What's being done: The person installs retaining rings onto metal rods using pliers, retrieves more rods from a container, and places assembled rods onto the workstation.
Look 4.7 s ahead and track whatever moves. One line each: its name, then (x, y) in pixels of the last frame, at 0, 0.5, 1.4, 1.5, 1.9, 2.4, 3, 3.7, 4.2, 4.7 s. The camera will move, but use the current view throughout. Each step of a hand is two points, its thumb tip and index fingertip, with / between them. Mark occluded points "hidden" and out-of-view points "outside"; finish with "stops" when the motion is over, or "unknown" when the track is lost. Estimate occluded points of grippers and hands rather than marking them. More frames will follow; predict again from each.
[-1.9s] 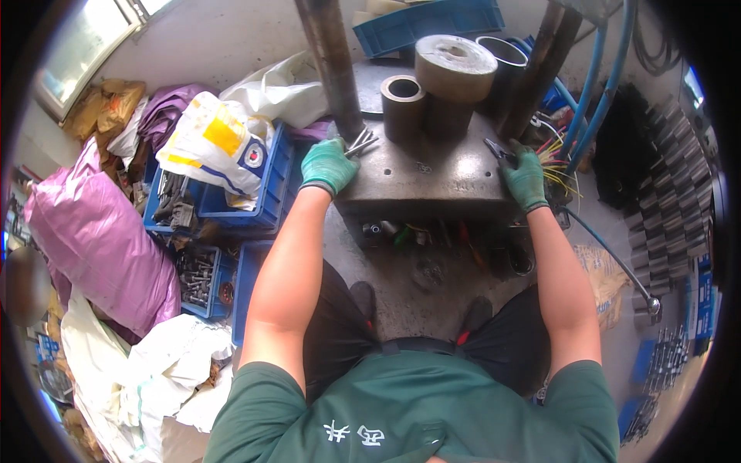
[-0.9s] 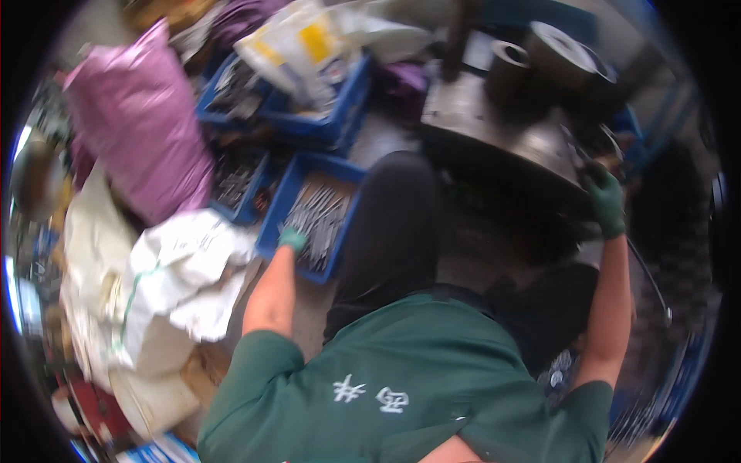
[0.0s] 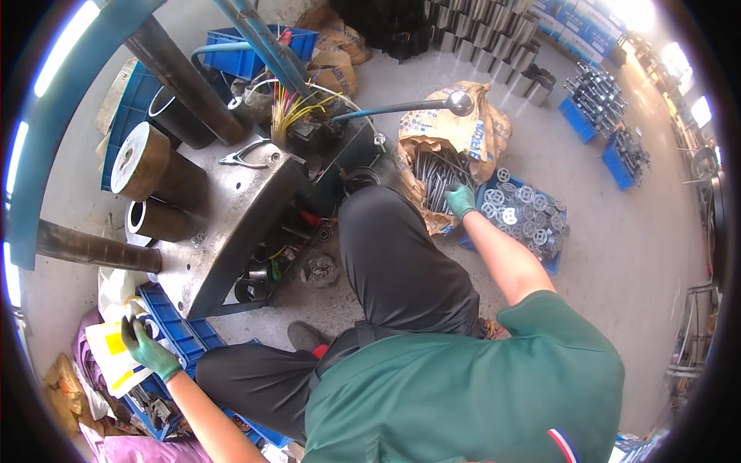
left hand: (135, 323)/(127, 317) (148, 292)/(139, 284) (147, 306)/(140, 299) (146, 306)/(139, 299) (151, 305)/(145, 297) (151, 309)/(145, 303) (153, 317)/(146, 312) (164, 302)/(156, 295) (158, 308)/(151, 302) (151, 301)/(144, 295)
right hand: (445, 192)/(448, 188) (435, 199)/(458, 190) (439, 198)/(463, 194) (439, 197)/(462, 194) (444, 192)/(459, 183) (446, 191)/(462, 180) (442, 190)/(456, 183) (453, 189)/(458, 181) (451, 179)/(451, 162) (466, 179)/(458, 173)

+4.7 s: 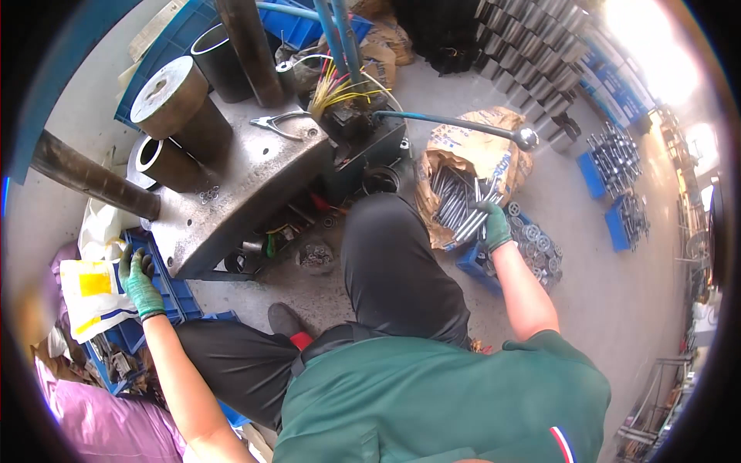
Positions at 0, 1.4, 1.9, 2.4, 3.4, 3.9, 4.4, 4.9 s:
metal retaining ring pliers: (274, 123) hidden hidden hidden (290, 117) (291, 80) (255, 100) (255, 116)
large bunch of steel rods: (478, 215) (237, 132) (258, 127) (247, 144) stops
single steel rod: hidden hidden hidden hidden (239, 160) (236, 198) (211, 186) (203, 183)
left hand: (136, 252)/(131, 244) (154, 185)/(146, 177) (162, 179)/(156, 171) (205, 193)/(200, 181) (260, 195)/(250, 190) (234, 203)/(246, 198) (213, 196)/(207, 184) (210, 191)/(203, 184)
right hand: (480, 205)/(474, 197) (247, 135)/(252, 115) (267, 128)/(272, 122) (261, 130)/(265, 110) (293, 125)/(295, 110) (309, 75)/(296, 82) (283, 111)/(256, 107) (276, 133)/(255, 129)

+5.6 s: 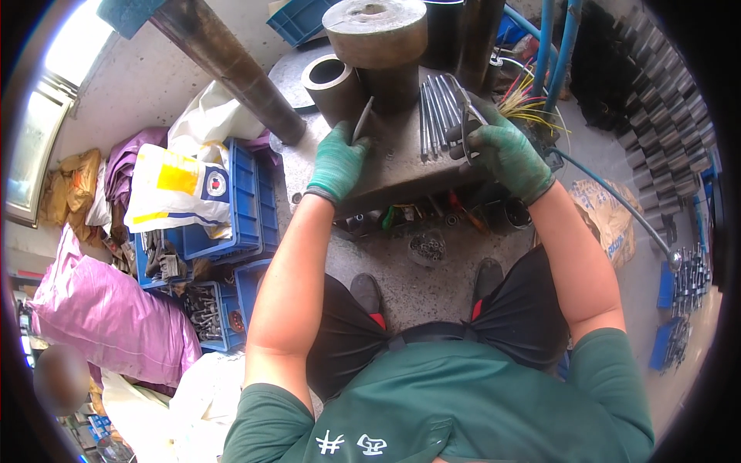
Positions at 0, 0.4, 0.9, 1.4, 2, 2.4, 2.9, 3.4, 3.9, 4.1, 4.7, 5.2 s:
metal retaining ring pliers: (468, 111) (446, 122) (417, 153) (417, 154) (444, 134) (448, 163) (441, 166) (436, 170) (434, 172) (437, 175) (464, 110) (480, 94)
single steel rod: (358, 132) (354, 141) (359, 151) (360, 150) (380, 146) (405, 159) (408, 160) (407, 158) (405, 149) (393, 144) (361, 128) (373, 142)
small retaining ring: hidden hidden (377, 149) (378, 149) (413, 118) (413, 159) (406, 165) (402, 165) (397, 165) hidden hidden hidden
left hand: (364, 141)/(353, 129) (368, 139)/(373, 136) (366, 146)/(372, 147) (370, 148)/(373, 146) (380, 154)/(382, 140) (399, 172)/(403, 146) (393, 167)/(412, 143) (388, 164)/(409, 146) (382, 159)/(408, 137) (370, 148)/(401, 131) (364, 144)/(375, 116) (371, 158)/(372, 142)
right hand: (476, 138)/(457, 99) (468, 155)/(455, 109) (452, 171)/(424, 137) (449, 171)/(423, 139) (462, 156)/(449, 126) (472, 183)/(448, 152) (468, 191)/(443, 165) (461, 196)/(435, 170) (452, 195)/(429, 161) (450, 207)/(429, 180) (464, 124)/(473, 103) (475, 116)/(482, 97)

